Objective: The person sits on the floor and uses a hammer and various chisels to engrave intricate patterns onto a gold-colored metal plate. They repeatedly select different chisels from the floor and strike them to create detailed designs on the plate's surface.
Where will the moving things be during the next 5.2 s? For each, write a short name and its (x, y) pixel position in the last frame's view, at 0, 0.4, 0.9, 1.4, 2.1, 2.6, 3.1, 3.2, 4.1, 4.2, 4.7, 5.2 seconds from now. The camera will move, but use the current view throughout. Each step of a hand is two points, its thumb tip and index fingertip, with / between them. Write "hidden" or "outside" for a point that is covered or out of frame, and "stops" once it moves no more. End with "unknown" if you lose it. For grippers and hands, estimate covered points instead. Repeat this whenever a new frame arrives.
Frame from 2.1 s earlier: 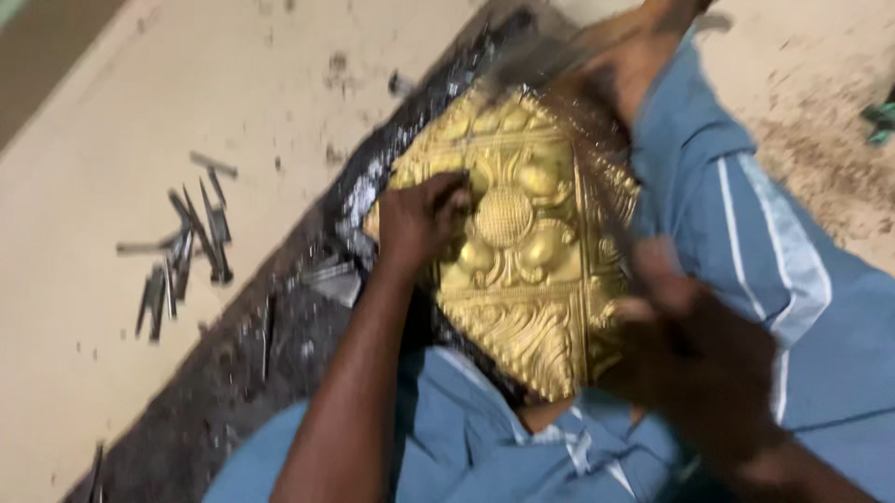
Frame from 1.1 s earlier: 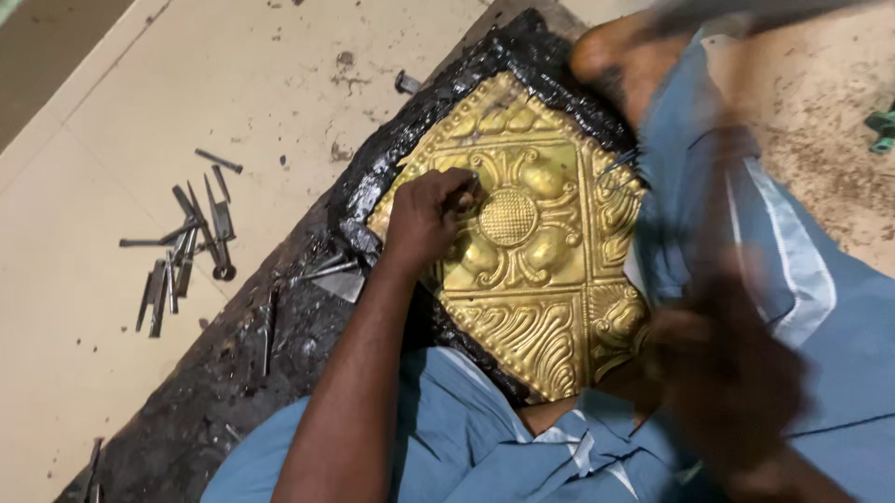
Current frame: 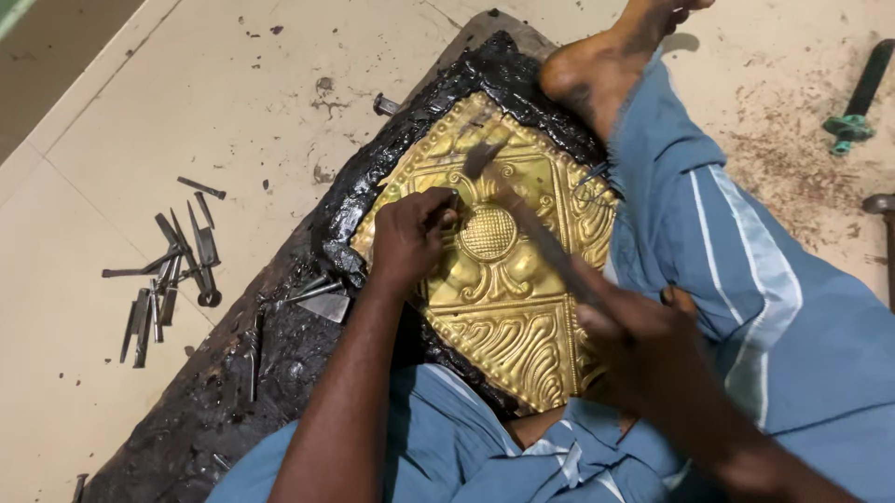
cross-peen hammer with dark wooden handle: (543, 240) (576, 222) (539, 248) (611, 211) (537, 234) (533, 213) (582, 195) (511, 248) (630, 171) (544, 233) (586, 209) (716, 169)
small steel punch chisel: (454, 204) (457, 206) (455, 208) (405, 182) (435, 184) (431, 185) (430, 190) (433, 190) (439, 184) (441, 190) (412, 165) (443, 192)
left hand: (451, 215)/(458, 195) (447, 214)/(457, 188) (459, 209)/(461, 197) (399, 175)/(399, 167) (429, 199)/(439, 190) (419, 201)/(431, 195) (428, 203)/(430, 196) (427, 202)/(432, 192) (433, 202)/(435, 186) (440, 196)/(439, 178) (419, 177)/(418, 174) (435, 206)/(438, 185)
right hand: (594, 312)/(593, 246) (604, 304)/(612, 251) (589, 321)/(596, 260) (618, 320)/(636, 259) (579, 311)/(582, 253) (578, 309)/(582, 246) (587, 290)/(595, 232) (569, 302)/(562, 260) (595, 297)/(609, 233) (588, 297)/(599, 233) (594, 322)/(606, 265) (631, 314)/(660, 253)

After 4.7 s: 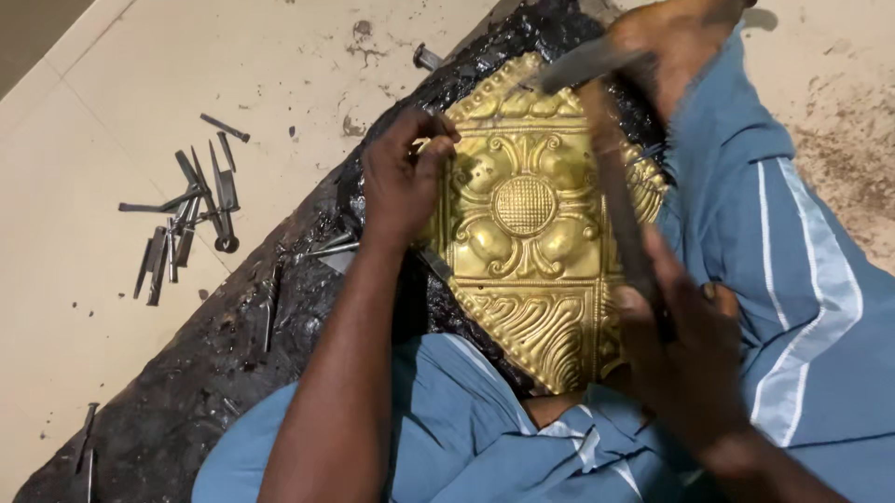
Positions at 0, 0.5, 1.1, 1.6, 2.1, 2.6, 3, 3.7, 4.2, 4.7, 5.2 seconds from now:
cross-peen hammer with dark wooden handle: (621, 196) (777, 162) (657, 170) (587, 213) (622, 190) (549, 231) (576, 218) (666, 186) (576, 230) (677, 180) (661, 194)
small steel punch chisel: (438, 136) (467, 166) (465, 165) (464, 176) (471, 175) (470, 176) (469, 181) (482, 176) (476, 174) (488, 170) (450, 157)
left hand: (444, 148)/(444, 145) (457, 181)/(463, 158) (466, 179)/(459, 156) (466, 185)/(460, 162) (472, 187)/(462, 166) (469, 184)/(472, 168) (476, 185)/(474, 163) (482, 198)/(480, 173) (490, 177)/(486, 163) (492, 194)/(488, 172) (459, 158)/(455, 153)
right hand: (617, 313)/(635, 255) (662, 310)/(700, 248) (649, 292)/(658, 232) (626, 300)/(646, 243) (635, 296)/(647, 238) (612, 313)/(616, 252) (623, 306)/(634, 243) (648, 306)/(667, 247) (623, 303)/(620, 241) (660, 293)/(681, 232) (654, 313)/(682, 251)

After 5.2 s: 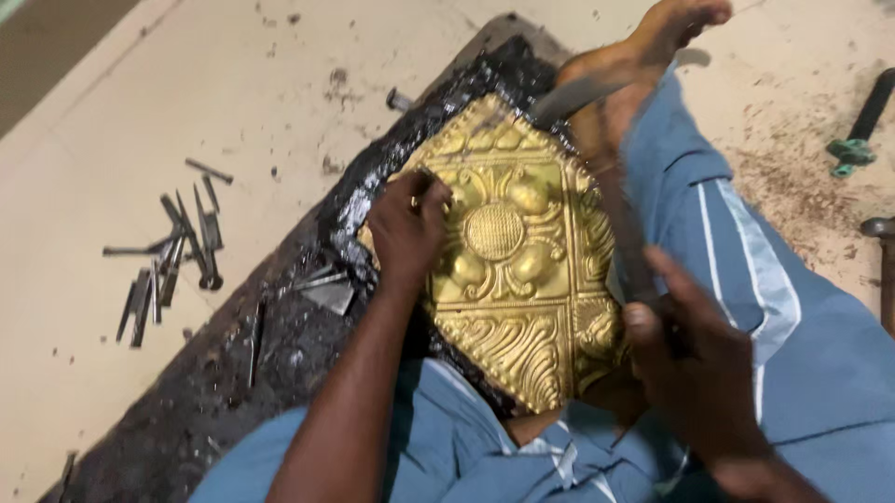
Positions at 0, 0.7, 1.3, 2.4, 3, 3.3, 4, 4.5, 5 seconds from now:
cross-peen hammer with dark wooden handle: (622, 217) (588, 205) (567, 171) (833, 145) (771, 188) (769, 189) (744, 197) (683, 207) (549, 197)
small steel punch chisel: (429, 186) (443, 176) (443, 172) (483, 173) (559, 246) (594, 280) (454, 228) (416, 156) (437, 172)
left hand: (437, 187)/(434, 182) (455, 176)/(444, 166) (452, 173)/(446, 164) (483, 175)/(483, 162) (614, 275)/(609, 262) (614, 290)/(606, 273) (446, 225)/(449, 206) (430, 159)/(429, 154) (446, 165)/(436, 159)
right hand: (624, 327)/(645, 268) (606, 278)/(610, 223) (599, 266)/(606, 191) (798, 257)/(843, 194) (760, 274)/(784, 216) (758, 265)/(775, 207) (738, 274)/(761, 217) (688, 286)/(712, 231) (595, 269)/(591, 213)

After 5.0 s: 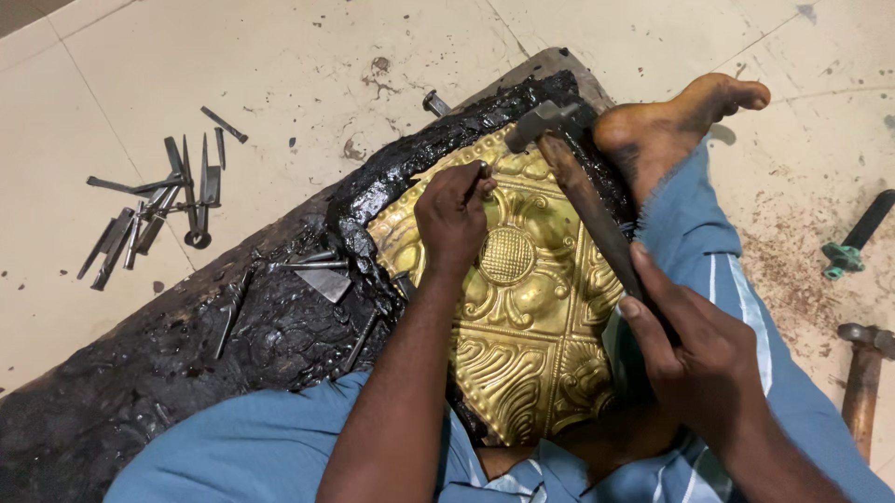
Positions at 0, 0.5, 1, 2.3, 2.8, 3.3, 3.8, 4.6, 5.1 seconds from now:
cross-peen hammer with dark wooden handle: (604, 231) (642, 198) (626, 207) (701, 194) (591, 208) (682, 194) (604, 208) (687, 205) (718, 188)
small steel punch chisel: (478, 179) (480, 175) (476, 183) (476, 175) (483, 173) (480, 173) (485, 174) (449, 161) (479, 170)
left hand: (489, 175)/(480, 166) (489, 176)/(482, 165) (484, 178)/(481, 170) (483, 176)/(480, 164) (483, 166)/(484, 155) (484, 176)/(486, 167) (487, 170)/(491, 156) (464, 159)/(467, 153) (478, 175)/(484, 164)
right hand: (632, 309)/(646, 255) (661, 293)/(679, 234) (636, 305)/(649, 240) (648, 275)/(652, 233) (637, 296)/(646, 252) (636, 280)/(634, 237) (634, 300)/(645, 265) (659, 307)/(706, 246) (666, 296)/(710, 240)

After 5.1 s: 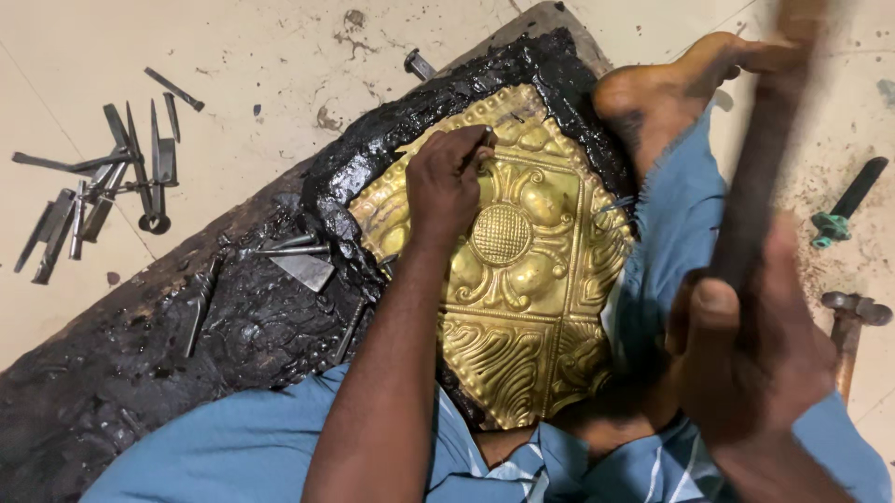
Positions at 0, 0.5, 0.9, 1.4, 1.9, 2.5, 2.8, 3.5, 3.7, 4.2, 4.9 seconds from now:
cross-peen hammer with dark wooden handle: (755, 168) (573, 206) (605, 180) (601, 184) (651, 168) (636, 189) (681, 188) (710, 180) (648, 211) (583, 207) (590, 193)
small steel punch chisel: (480, 142) (471, 147) (474, 152) (470, 152) (473, 142) (460, 139) (473, 139) (454, 137) (477, 152) (485, 149) (491, 154)
left hand: (478, 148)/(485, 136) (493, 143)/(482, 130) (488, 144)/(482, 134) (479, 154)/(481, 147) (480, 154)/(477, 143) (475, 136)/(471, 131) (488, 140)/(483, 132) (483, 139)/(483, 134) (493, 151)/(491, 145) (491, 146)/(497, 136) (501, 151)/(502, 139)
right hand: (690, 283)/(743, 224) (622, 280)/(625, 222) (643, 266)/(654, 208) (636, 267)/(644, 200) (662, 258)/(685, 191) (653, 272)/(673, 209) (682, 284)/(725, 215) (698, 287)/(743, 225) (666, 297)/(685, 238) (642, 285)/(640, 225) (652, 308)/(641, 235)

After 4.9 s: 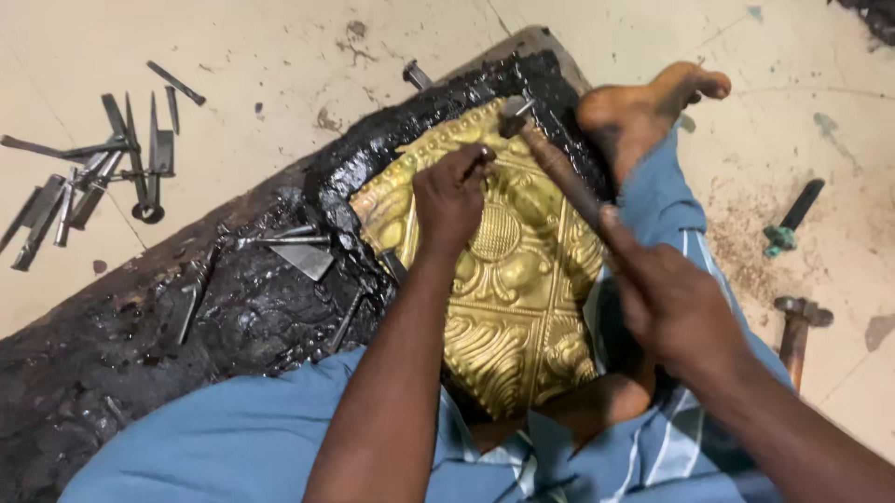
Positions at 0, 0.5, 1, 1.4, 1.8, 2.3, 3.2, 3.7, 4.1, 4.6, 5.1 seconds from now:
cross-peen hammer with dark wooden handle: (576, 191) (728, 194) (577, 202) (706, 203) (692, 237) (605, 215) (649, 218) (612, 213) (688, 238) (577, 233) (670, 252)
small steel punch chisel: (478, 159) (479, 171) (482, 172) (485, 172) (488, 178) (488, 184) (483, 179) (482, 181) (491, 183) stops
left hand: (488, 157)/(489, 145) (482, 169)/(487, 158) (489, 169)/(494, 148) (490, 178)/(494, 165) (493, 180)/(499, 166) (497, 179)/(499, 162) (491, 179)/(496, 162) (480, 182)/(491, 166) (486, 190)/(493, 172) (479, 188)/(495, 170) (475, 203)/(492, 180)
right hand: (632, 297)/(624, 228) (652, 301)/(673, 239) (644, 302)/(634, 248) (664, 306)/(685, 244) (656, 326)/(664, 260) (652, 303)/(651, 254) (676, 310)/(698, 258) (658, 305)/(663, 252) (673, 326)/(705, 283) (638, 319)/(630, 256) (634, 317)/(629, 263)

